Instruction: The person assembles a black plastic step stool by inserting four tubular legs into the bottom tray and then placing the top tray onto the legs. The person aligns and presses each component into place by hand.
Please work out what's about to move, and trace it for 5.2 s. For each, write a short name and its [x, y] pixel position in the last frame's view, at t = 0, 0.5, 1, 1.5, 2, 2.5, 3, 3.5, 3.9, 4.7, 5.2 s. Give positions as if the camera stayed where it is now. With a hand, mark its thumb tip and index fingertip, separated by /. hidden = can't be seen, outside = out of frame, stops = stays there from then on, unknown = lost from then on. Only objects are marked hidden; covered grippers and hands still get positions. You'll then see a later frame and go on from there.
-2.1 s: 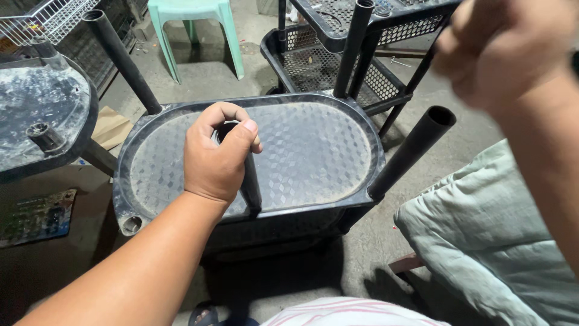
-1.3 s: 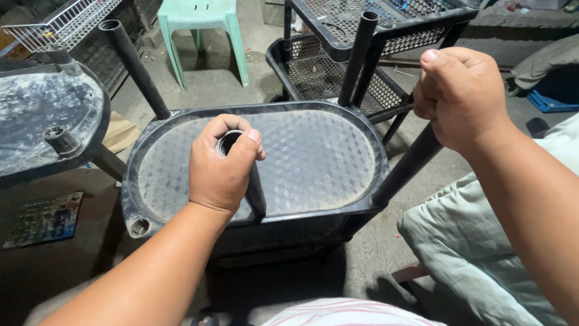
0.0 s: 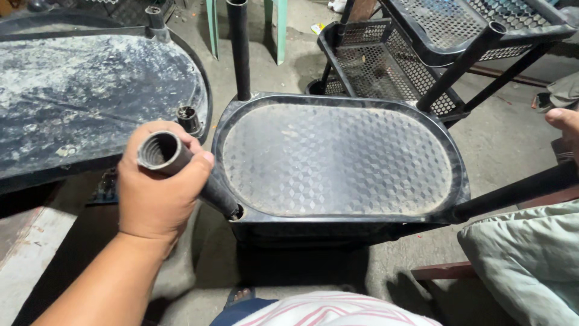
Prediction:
black plastic tube leg: [201, 181] [196, 182] [217, 155] [221, 177] [209, 196] [231, 174] [228, 175] [231, 177] [230, 180] [173, 209] [179, 201]
dusty black oval tray: [81, 104] [81, 104] [81, 104] [81, 104] [81, 104] [81, 104] [81, 104] [81, 104] [81, 104] [81, 104] [32, 116]
left hand: [206, 153]/[187, 138] [239, 177]/[226, 166] [259, 168]/[247, 148] [253, 208]/[247, 167] [240, 228]/[237, 176] [252, 201]/[248, 172] [250, 199]/[248, 164] [252, 201]/[246, 170] [250, 203]/[243, 179] [190, 201]/[197, 174] [56, 150]/[79, 145]
right hand: [547, 126]/[557, 146] [493, 130]/[510, 137] [247, 182]/[233, 121] [231, 191]/[202, 154] [217, 189]/[215, 175] [112, 23]/[166, 71] outside/[209, 33] [190, 39]/[242, 92] [173, 94]/[210, 129] [161, 173]/[171, 156] [169, 164]/[180, 154]

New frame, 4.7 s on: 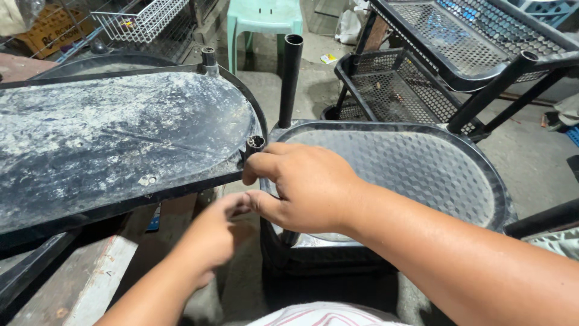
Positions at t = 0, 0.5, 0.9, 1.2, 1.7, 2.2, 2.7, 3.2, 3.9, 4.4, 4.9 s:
black plastic tube leg: [290, 234] [286, 226] [284, 227] [285, 227] [303, 215] [303, 215] [303, 215] [303, 215] [300, 197] [301, 204] [302, 212]
dusty black oval tray: [109, 143] [87, 148] [75, 123] [81, 71] [200, 26] outside [434, 54] [448, 69] [473, 21] [472, 21] [470, 49]
left hand: [249, 225]/[250, 199] [131, 179]/[144, 173] [107, 158]/[103, 145] [100, 106]/[62, 105] [224, 68]/[205, 70] [300, 137]/[319, 92] [351, 157]/[374, 90] [234, 95]/[223, 76] [299, 191]/[276, 135] [294, 175]/[263, 123] [293, 174]/[266, 137]
right hand: [251, 200]/[255, 184] [253, 191]/[258, 181] [254, 195]/[260, 184] [257, 196]/[260, 184] [284, 97]/[289, 50] [393, 27]/[365, 40] [475, 80]/[474, 86] outside/[552, 78] outside/[548, 84] outside/[562, 45] [578, 68]/[542, 55]

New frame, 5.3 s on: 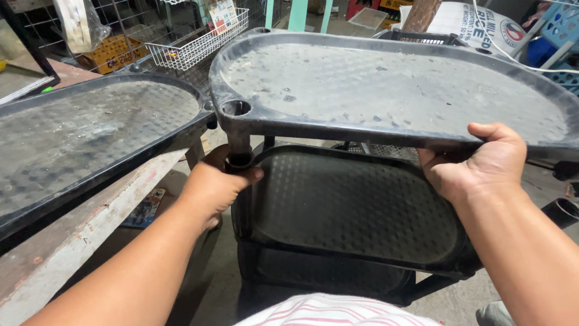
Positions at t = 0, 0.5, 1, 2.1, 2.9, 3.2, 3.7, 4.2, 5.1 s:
black plastic tube leg: [242, 195] [242, 204] [244, 205] [251, 207] [253, 204] [251, 208] [245, 214] [241, 217] [247, 214]
dusty black oval tray: [394, 91] [395, 103] [394, 103] [394, 105] [396, 104] [387, 107] [375, 123] [378, 116] [371, 129]
left hand: [261, 175]/[253, 160] [262, 179]/[254, 160] [262, 182]/[256, 161] [231, 150]/[249, 149] [233, 155]/[247, 148] [234, 158]/[249, 149] [240, 165]/[254, 155] [227, 174]/[244, 158] [232, 177]/[247, 154]
right hand: [476, 122]/[462, 107] [471, 135]/[458, 120] [465, 143]/[452, 126] [467, 151]/[454, 131] [471, 154]/[455, 133] [466, 161]/[452, 139] [457, 183]/[442, 160] [465, 191]/[449, 170] [454, 202]/[422, 185]

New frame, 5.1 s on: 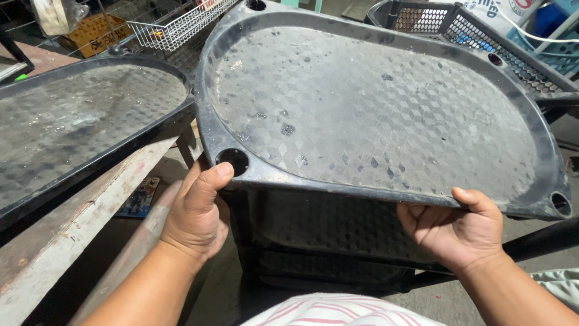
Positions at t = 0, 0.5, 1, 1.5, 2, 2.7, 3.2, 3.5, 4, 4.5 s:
black plastic tube leg: [241, 216] [236, 216] [236, 217] [233, 211] [229, 210] [235, 208] [259, 230] [309, 283] [308, 281] [297, 296]
dusty black oval tray: [375, 113] [369, 112] [373, 110] [371, 109] [377, 112] [370, 114] [382, 115] [397, 133] [400, 148] [394, 166]
black tiered stool base with legs: [344, 228] [344, 228] [344, 228] [344, 228] [344, 228] [321, 231] [347, 246] [374, 285] [331, 288] [289, 278]
left hand: [224, 169]/[241, 141] [224, 167]/[240, 136] [224, 165]/[229, 119] [217, 148]/[231, 115] [256, 215]/[256, 171] [252, 231]/[256, 197] [272, 247]/[273, 205] [325, 300]/[314, 250] [293, 286]/[321, 258] [231, 134]/[250, 125]
right hand: [459, 190]/[425, 171] [473, 199]/[474, 194] [524, 152]/[545, 142] [405, 215]/[418, 154] [403, 201]/[382, 168] [412, 212]/[393, 169] [430, 196]/[412, 166] [475, 208]/[457, 179] [486, 255]/[481, 185] [463, 268]/[508, 216]

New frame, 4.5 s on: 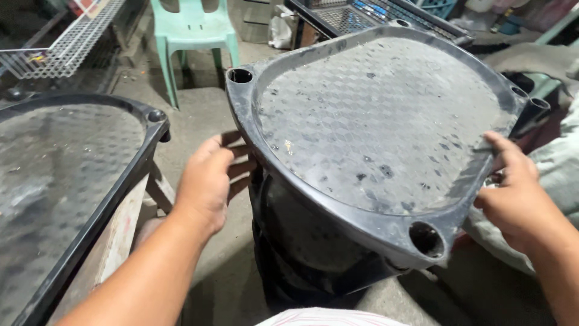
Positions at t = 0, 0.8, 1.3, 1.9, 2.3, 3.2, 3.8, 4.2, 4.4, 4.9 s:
black plastic tube leg: [380, 270] [380, 270] [380, 270] [380, 270] [380, 270] [384, 267] [388, 255] stops
dusty black oval tray: [380, 127] [374, 120] [381, 121] [404, 111] [404, 89] [421, 109] [428, 80] [333, 38] [344, 33] [336, 32]
left hand: [232, 150]/[245, 135] [306, 165]/[320, 160] [339, 177]/[346, 179] [368, 187]/[368, 173] [337, 179]/[341, 163] [338, 166]/[346, 155] [345, 84]/[356, 75] outside/[291, 3] outside/[254, 5] outside
right hand: [467, 188]/[483, 136] [462, 173]/[431, 153] [447, 168]/[418, 158] [472, 119]/[435, 114] [456, 104]/[435, 102] [373, 245]/[357, 222] [371, 242]/[357, 198] [370, 244]/[355, 199] [368, 249]/[355, 203] [366, 249]/[354, 205]

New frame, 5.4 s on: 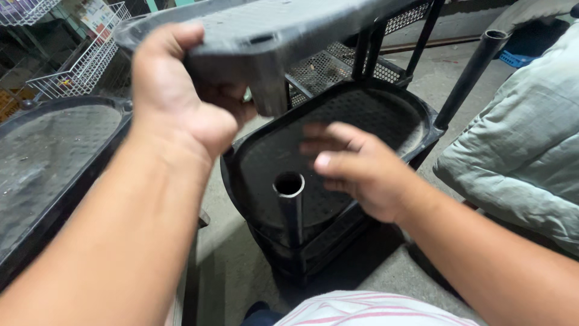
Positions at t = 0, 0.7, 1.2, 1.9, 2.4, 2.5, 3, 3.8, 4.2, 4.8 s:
black plastic tube leg: [291, 210] [291, 210] [292, 212] [256, 189] [262, 197] [262, 197] [263, 211] [272, 210] [278, 200] [279, 196]
dusty black oval tray: [280, 27] [340, 60] [351, 44] [371, 27] [339, 44] [336, 44] [331, 53] [325, 53] [326, 56] [322, 61]
black tiered stool base with legs: [326, 186] [326, 186] [326, 186] [312, 171] [319, 191] stops
left hand: [196, 22]/[215, 26] [237, 97]/[255, 98] [289, 216]/[291, 170] [271, 186]/[255, 161] [278, 194]/[257, 166] [283, 195]/[263, 159] [257, 153]/[284, 146] [264, 159]/[285, 149] [270, 159]/[281, 150] [271, 163]/[278, 154]
right hand: [324, 162]/[306, 133] [383, 75]/[359, 71] [392, 64]/[375, 58] [384, 35]/[367, 35] [346, 72]/[336, 70] [346, 72]/[338, 71] [346, 83]/[339, 83] [351, 88]/[339, 86] [358, 89]/[349, 88] [352, 91]/[339, 89]

